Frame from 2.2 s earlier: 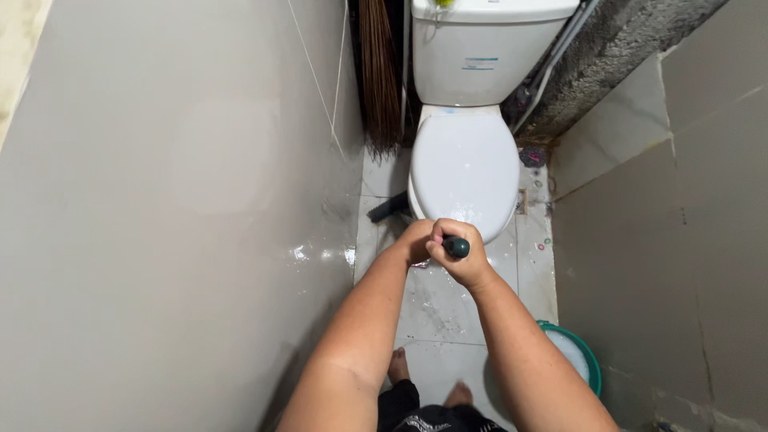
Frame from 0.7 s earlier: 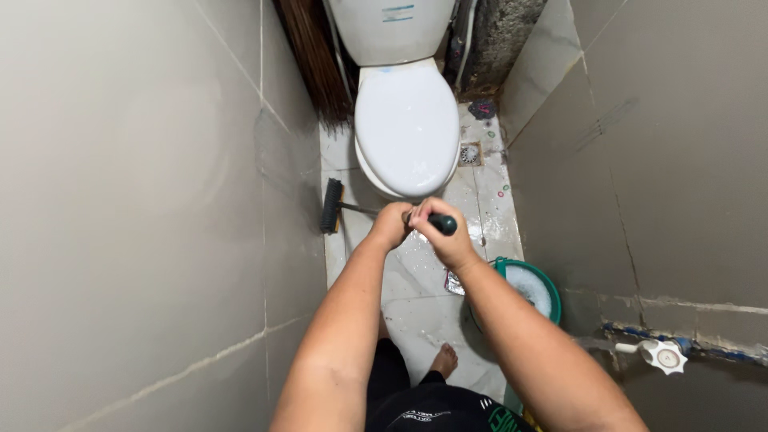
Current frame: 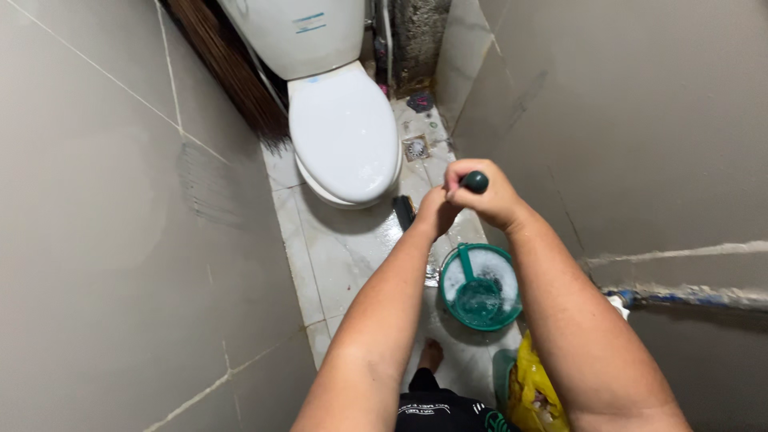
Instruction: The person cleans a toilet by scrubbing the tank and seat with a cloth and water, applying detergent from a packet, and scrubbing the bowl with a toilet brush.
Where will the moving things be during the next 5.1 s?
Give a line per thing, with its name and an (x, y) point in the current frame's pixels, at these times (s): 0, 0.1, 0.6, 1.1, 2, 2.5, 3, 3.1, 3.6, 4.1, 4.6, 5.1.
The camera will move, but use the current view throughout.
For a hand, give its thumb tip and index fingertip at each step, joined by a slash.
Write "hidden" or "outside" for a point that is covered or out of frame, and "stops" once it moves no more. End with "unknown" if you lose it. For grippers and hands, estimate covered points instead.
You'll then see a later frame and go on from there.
long-handled floor brush: (430, 204) (434, 207) (468, 219) (485, 210) (471, 189) (461, 198) (432, 150) (425, 157) (412, 144) (432, 110) (488, 185) (470, 146)
small silver foil packet: (431, 275) (431, 275) (431, 275) (431, 275) (431, 275) (431, 275) (431, 275) (431, 275) (431, 275) (431, 275) (431, 275) (455, 154)
left hand: (471, 194)/(468, 195) (473, 196)/(472, 197) (483, 218)/(478, 220) (494, 208)/(495, 210) (488, 181)/(492, 179) (475, 195)/(469, 192) (449, 160)/(449, 160) (444, 165)/(450, 162) (450, 161)/(449, 164) (459, 149)/(458, 150) (519, 226)/(525, 218) (492, 193)/(486, 193)
right hand: (452, 196)/(458, 195) (457, 205)/(466, 200) (489, 152)/(498, 165) (498, 162)/(498, 165) (480, 186)/(492, 183) (475, 178)/(486, 182) (442, 128)/(450, 144) (436, 141)/(447, 151) (424, 128)/(434, 139) (454, 125)/(461, 131) (527, 175)/(528, 189) (500, 163)/(506, 178)

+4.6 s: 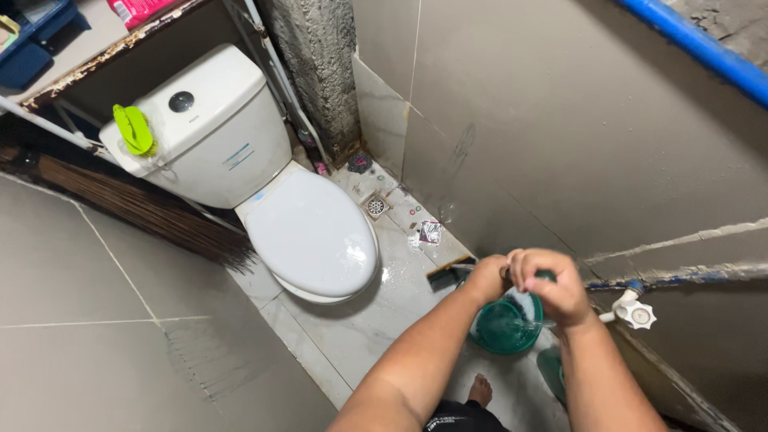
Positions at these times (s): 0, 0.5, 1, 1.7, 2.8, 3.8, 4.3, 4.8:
long-handled floor brush: (486, 271) (453, 241) (431, 226) (445, 231) (590, 255) (666, 300) stops
small silver foil packet: (430, 233) (430, 216) (393, 186) (401, 200) stops
left hand: (521, 277)/(522, 268) (482, 256)/(478, 258) (480, 246)/(472, 250) (471, 234)/(464, 235) (585, 261)/(569, 225) (537, 278)/(528, 261) (393, 302)/(392, 295) (280, 274)/(281, 268)
right hand: (532, 282)/(535, 287) (502, 277)/(511, 282) (528, 266)/(521, 277) (510, 224)/(509, 243) (648, 189)/(672, 194) (597, 293)/(594, 274) (441, 291)/(435, 280) (315, 261)/(314, 253)

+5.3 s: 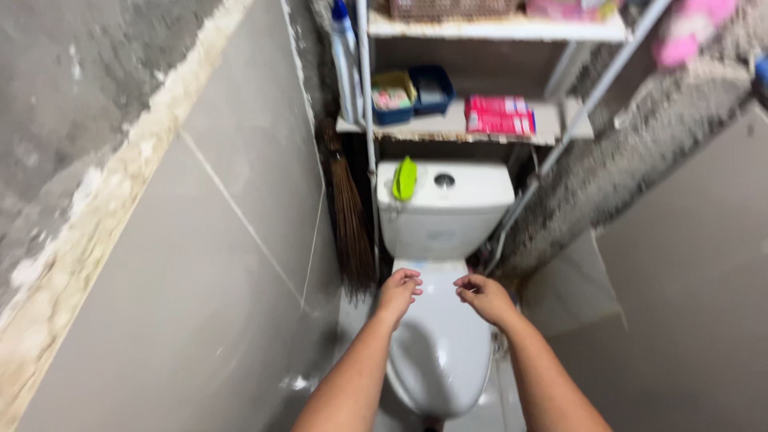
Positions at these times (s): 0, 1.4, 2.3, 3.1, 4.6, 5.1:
lime green scrub brush: (404, 179) (401, 181) (475, 226) outside outside outside
left hand: (417, 280)/(420, 275) (394, 198)/(387, 188) (470, 230)/(472, 228) outside outside outside
right hand: (459, 292)/(457, 287) (457, 228)/(455, 225) (515, 292)/(512, 290) outside outside outside

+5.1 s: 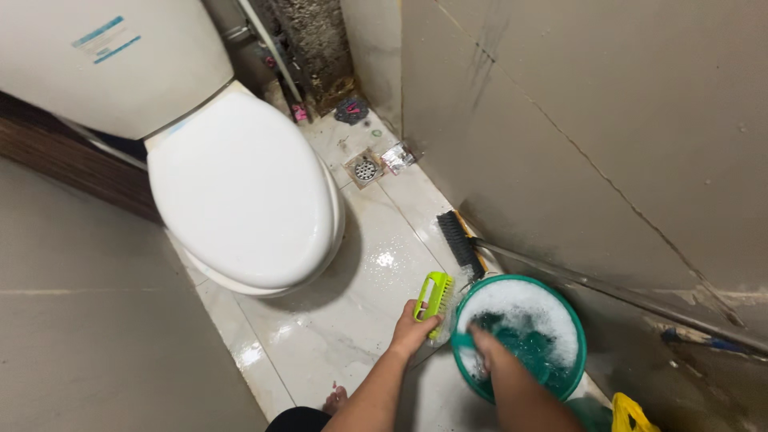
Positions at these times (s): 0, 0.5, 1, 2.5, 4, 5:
lime green scrub brush: (433, 299) (385, 295) (254, 248) (192, 135) (184, 104) (179, 125)
teal water dipper: (504, 350) (509, 338) (371, 198) (213, 112) (145, 97) (176, 102)
left hand: (440, 317)/(427, 307) (394, 316)/(377, 314) (272, 266)/(253, 265) (206, 157)/(176, 124) (176, 116)/(173, 97) (185, 120)/(188, 119)
right hand: (465, 319)/(467, 331) (467, 377)/(475, 373) (380, 303)/(385, 292) (279, 156)/(264, 134) (213, 120)/(218, 125) (244, 146)/(244, 144)

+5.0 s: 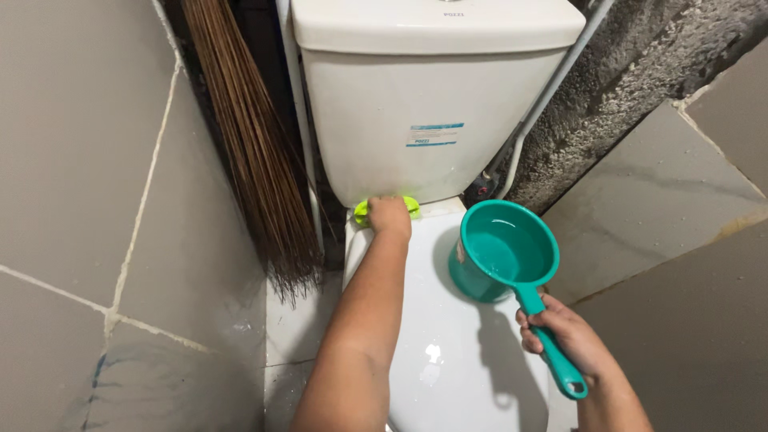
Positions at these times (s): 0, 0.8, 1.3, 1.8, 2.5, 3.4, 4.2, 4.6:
lime green scrub brush: (386, 210) (394, 213) (372, 210) (388, 216) (421, 219) (587, 326) (561, 351) (555, 319)
teal water dipper: (508, 252) (522, 229) (548, 255) (541, 259) (546, 226) (610, 372) (599, 386) (599, 386)
left hand: (398, 209)/(395, 207) (405, 212)/(407, 214) (385, 210)/(384, 212) (402, 218)/(402, 220) (454, 214)/(452, 213) (590, 320)/(570, 312) (567, 332)/(537, 315) (554, 315)/(530, 303)
right hand: (532, 317)/(526, 311) (527, 271)/(521, 275) (552, 314)/(549, 308) (546, 323)/(542, 318) (539, 290)/(540, 270) (578, 422)/(580, 410) (590, 397)/(593, 387) (559, 366)/(574, 316)

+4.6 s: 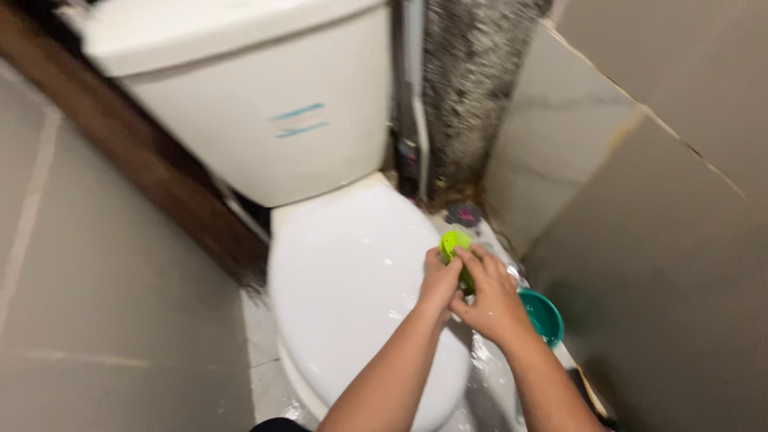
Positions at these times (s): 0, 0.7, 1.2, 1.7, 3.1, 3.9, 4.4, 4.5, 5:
lime green scrub brush: (457, 257) (396, 235) (401, 267) (482, 292) (456, 238) (344, 181) (371, 181) (343, 192) (366, 219)
white toilet lid: (360, 300) (360, 300) (360, 300) (360, 300) (285, 91) (224, 78) stops
left hand: (462, 254)/(448, 249) (296, 281)/(297, 277) (323, 295)/(312, 285) outside/(450, 371) (264, 50)/outside (299, 293)/(283, 272) (306, 295)/(287, 272) (308, 293)/(289, 270) (311, 272)/(294, 257)
right hand: (456, 297)/(461, 248) (396, 244)/(392, 235) (407, 284)/(404, 256) (470, 294)/(493, 261) (444, 255)/(475, 217) (344, 201)/(350, 162) (377, 199)/(374, 169) (351, 206)/(346, 180) (350, 210)/(361, 213)

